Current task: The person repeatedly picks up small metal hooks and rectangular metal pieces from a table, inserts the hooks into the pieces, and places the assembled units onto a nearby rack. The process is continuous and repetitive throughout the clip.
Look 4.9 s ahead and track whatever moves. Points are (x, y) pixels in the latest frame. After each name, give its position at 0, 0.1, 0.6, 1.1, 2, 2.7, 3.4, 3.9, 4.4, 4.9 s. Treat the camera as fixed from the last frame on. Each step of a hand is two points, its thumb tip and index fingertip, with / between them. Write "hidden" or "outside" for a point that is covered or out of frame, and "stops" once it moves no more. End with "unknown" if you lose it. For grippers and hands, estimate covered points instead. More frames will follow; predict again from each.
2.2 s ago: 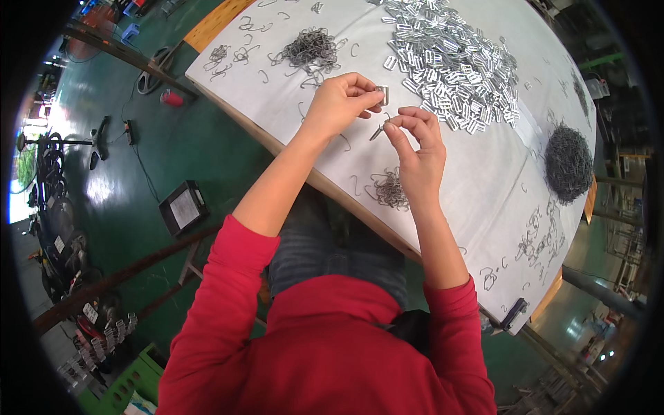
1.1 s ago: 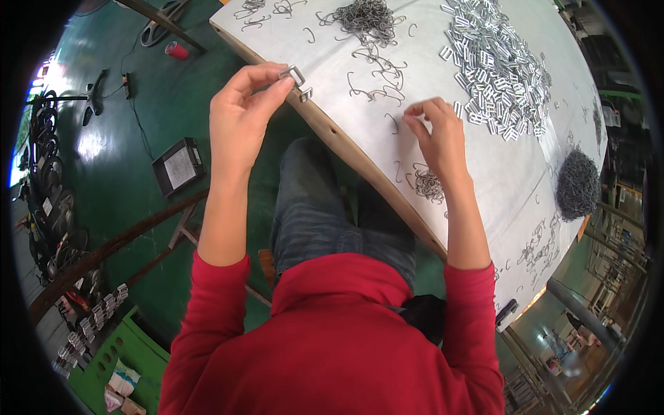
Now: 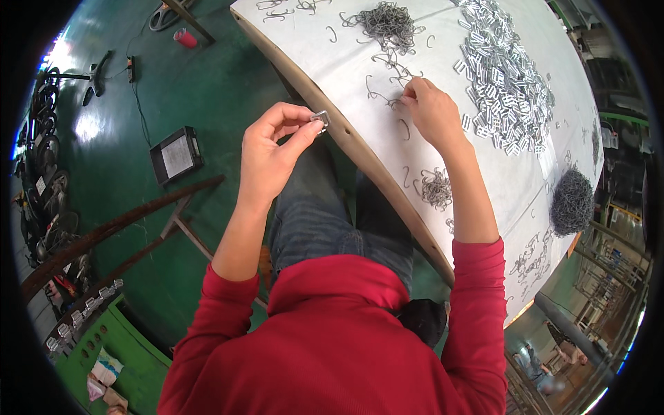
chain of linked metal buckles and hooks: (322, 122) (322, 124) (324, 123) (340, 126) (341, 131) (391, 131) (490, 166) (500, 167) (455, 123) (389, 49)
rectangular metal buckle: (321, 118) (321, 120) (323, 119) (336, 120) (339, 127) hidden hidden hidden hidden hidden
rectangular metal buckle: hidden hidden hidden hidden hidden hidden (476, 128) (476, 116) (482, 86) (403, 19)
small wire hook: hidden hidden hidden hidden hidden (429, 97) (506, 166) (516, 162) (474, 102) hidden
left hand: (315, 125)/(314, 118) (317, 125)/(315, 119) (319, 125)/(316, 121) (331, 128)/(328, 121) (335, 131)/(333, 127) (383, 138)/(382, 130) (461, 143)/(462, 132) (474, 123)/(476, 113) (482, 92)/(481, 80) (400, 20)/(395, 9)
right hand: (406, 98)/(411, 98) (406, 96)/(410, 95) (443, 156)/(448, 152) (415, 84)/(417, 85) (434, 139)/(438, 140) (428, 100)/(435, 98) (516, 166)/(524, 166) (518, 166)/(528, 166) (468, 110)/(481, 112) (419, 80)/(421, 76)

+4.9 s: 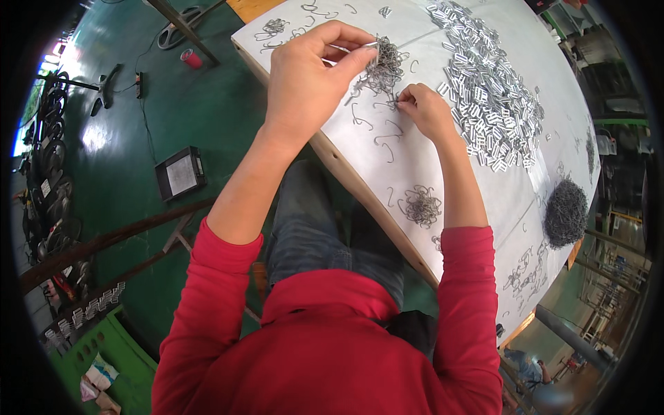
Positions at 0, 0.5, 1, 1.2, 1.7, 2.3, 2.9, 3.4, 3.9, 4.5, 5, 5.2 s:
chain of linked metal buckles and hooks: (360, 81) (362, 95) (390, 119) (416, 130) (532, 161) (498, 222) (339, 201) (325, 199) (322, 196) (302, 176) (314, 175) (314, 179)
rectangular metal buckle: (371, 52) (367, 72) (400, 104) (428, 114) hidden hidden hidden hidden hidden hidden hidden hidden
rectangular metal buckle: hidden hidden hidden hidden hidden (447, 133) (322, 112) (320, 182) (322, 182) hidden hidden hidden
small wire hook: hidden (392, 99) (423, 94) (442, 103) hidden hidden hidden hidden hidden hidden hidden hidden
left hand: (368, 54)/(365, 44) (358, 70)/(360, 60) (389, 105)/(398, 82) (420, 116)/(432, 78) (452, 121)/(452, 115) (441, 134)/(441, 129) (319, 106)/(319, 94) (317, 187)/(318, 177) (315, 188)/(313, 179) (301, 182)/(296, 176) (313, 183)/(310, 173) (313, 184)/(312, 177)
right hand: (402, 104)/(404, 100) (399, 101)/(403, 98) (429, 102)/(438, 89) (450, 113)/(464, 101) (549, 171)/(567, 167) (501, 227)/(535, 222) (339, 209)/(354, 200) (337, 213)/(349, 208) (347, 179)/(355, 170) (392, 61)/(397, 45) (394, 64)/(388, 47) (396, 107)/(381, 99)

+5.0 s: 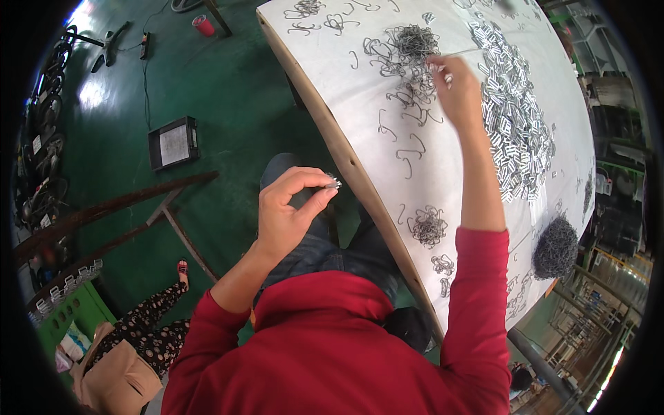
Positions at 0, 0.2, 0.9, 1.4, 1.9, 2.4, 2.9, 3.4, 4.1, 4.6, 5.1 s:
chain of linked metal buckles and hooks: (333, 184) (332, 187) (334, 194) (336, 201) (343, 206) (353, 215) (364, 225) (368, 230) (372, 240) (367, 225) (360, 216)
rectangular metal buckle: hidden hidden hidden hidden hidden hidden hidden hidden hidden (368, 189) (363, 212)
small wire hook: hidden hidden hidden hidden (396, 121) (382, 207) (376, 220) hidden hidden hidden hidden
left hand: (330, 191)/(330, 182) (330, 192)/(330, 185) (328, 199)/(330, 191) (330, 204)/(332, 196) (338, 210)/(341, 201) (347, 218)/(348, 202) (356, 225)/(354, 208) (352, 224)/(354, 202) (458, 107)/(455, 99) (364, 191)/(370, 182) (353, 219)/(359, 208)
right hand: (433, 77)/(431, 57) (425, 122)/(412, 110) (411, 96)/(411, 94) (391, 109)/(394, 109) (402, 119)/(405, 115) (386, 204)/(385, 204) (378, 220)/(378, 218) (381, 237)/(383, 234) (360, 260)/(365, 258) (365, 234)/(369, 232) (356, 222)/(361, 222)

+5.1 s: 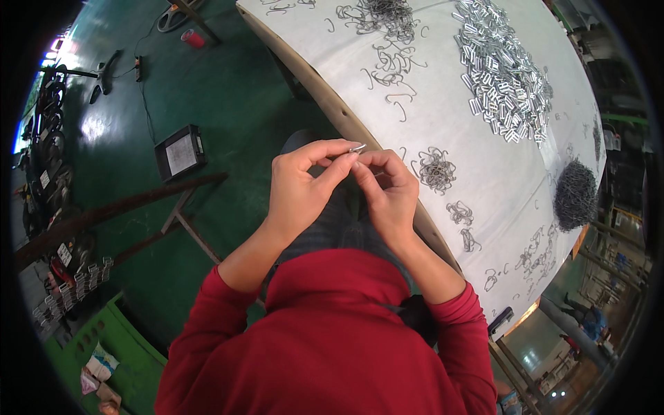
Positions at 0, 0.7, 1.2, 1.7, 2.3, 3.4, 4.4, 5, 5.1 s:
chain of linked metal buckles and hooks: (356, 156) (351, 148) (361, 155) (373, 168) (383, 176) (363, 157) (347, 156) (357, 159) (359, 160)
small wire hook: hidden (401, 58) (382, 135) (383, 157) hidden hidden hidden hidden hidden
small wire hook: hidden hidden hidden hidden hidden hidden hidden (396, 118) (383, 149)
left hand: (348, 157)/(352, 145) (345, 156)/(349, 143) (352, 162)/(356, 149) (364, 177)/(369, 162) (463, 85)/(463, 76) (356, 161)/(355, 154) (341, 164)/(338, 157) (348, 168)/(344, 162) (350, 170)/(347, 163)
right hand: (353, 165)/(359, 165) (404, 64)/(410, 67) (388, 124)/(396, 121) (386, 165)/(404, 167) (378, 197)/(396, 201) (361, 172)/(375, 171) (413, 53)/(417, 51) (398, 113)/(397, 118) (386, 146)/(387, 151)

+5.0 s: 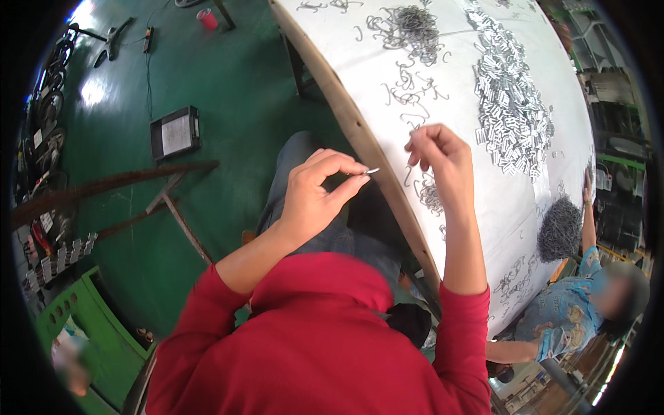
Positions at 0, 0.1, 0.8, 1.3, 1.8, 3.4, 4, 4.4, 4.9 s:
chain of linked metal buckles and hooks: (370, 171) (372, 173) (385, 197) (386, 207) (388, 199) (361, 177) (362, 178) (373, 181) (393, 189)
rectangular metal buckle: hidden hidden hidden (474, 145) (406, 151) hidden hidden hidden hidden
small wire hook: (412, 138) (397, 167) hidden hidden hidden hidden hidden hidden hidden
small wire hook: hidden hidden hidden hidden hidden hidden (414, 84) (394, 188) hidden
left hand: (360, 179)/(357, 173) (362, 181)/(360, 174) (393, 139)/(398, 133) (474, 144)/(474, 133) (403, 152)/(403, 150) (349, 183)/(349, 175) (354, 186)/(352, 179) (366, 188)/(365, 182) (379, 159)/(384, 149)
right hand: (415, 134)/(412, 138) (401, 164)/(400, 168) (388, 212)/(392, 205) (377, 234)/(388, 228) (387, 207)/(394, 201) (414, 79)/(420, 80) (420, 72)/(417, 77) (403, 184)/(400, 184) (407, 200)/(408, 194)

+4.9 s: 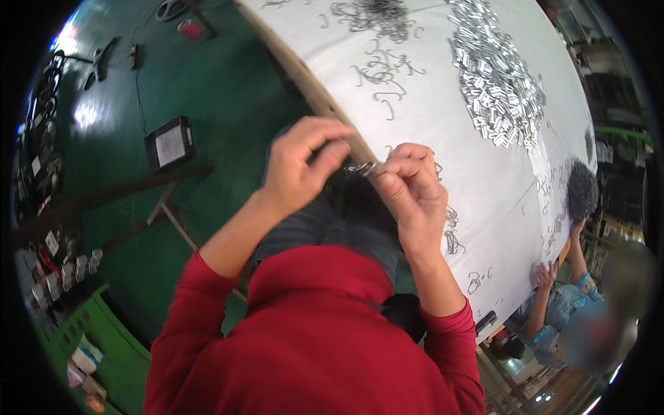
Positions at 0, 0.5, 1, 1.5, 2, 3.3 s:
chain of linked metal buckles and hooks: (362, 168) (370, 184) (364, 184) (353, 187) (361, 173) (323, 157)
rectangular metal buckle: hidden hidden (453, 96) (447, 100) (363, 159) hidden
left hand: (347, 140)/(351, 128) (468, 89)/(465, 83) (443, 81)/(442, 76) (440, 101)/(444, 93) (356, 162)/(359, 155) (317, 165)/(317, 157)
right hand: (379, 178)/(378, 171) (369, 212)/(371, 204) (365, 205)/(366, 198) (364, 203)/(366, 196) (360, 184)/(365, 177) (401, 87)/(405, 88)

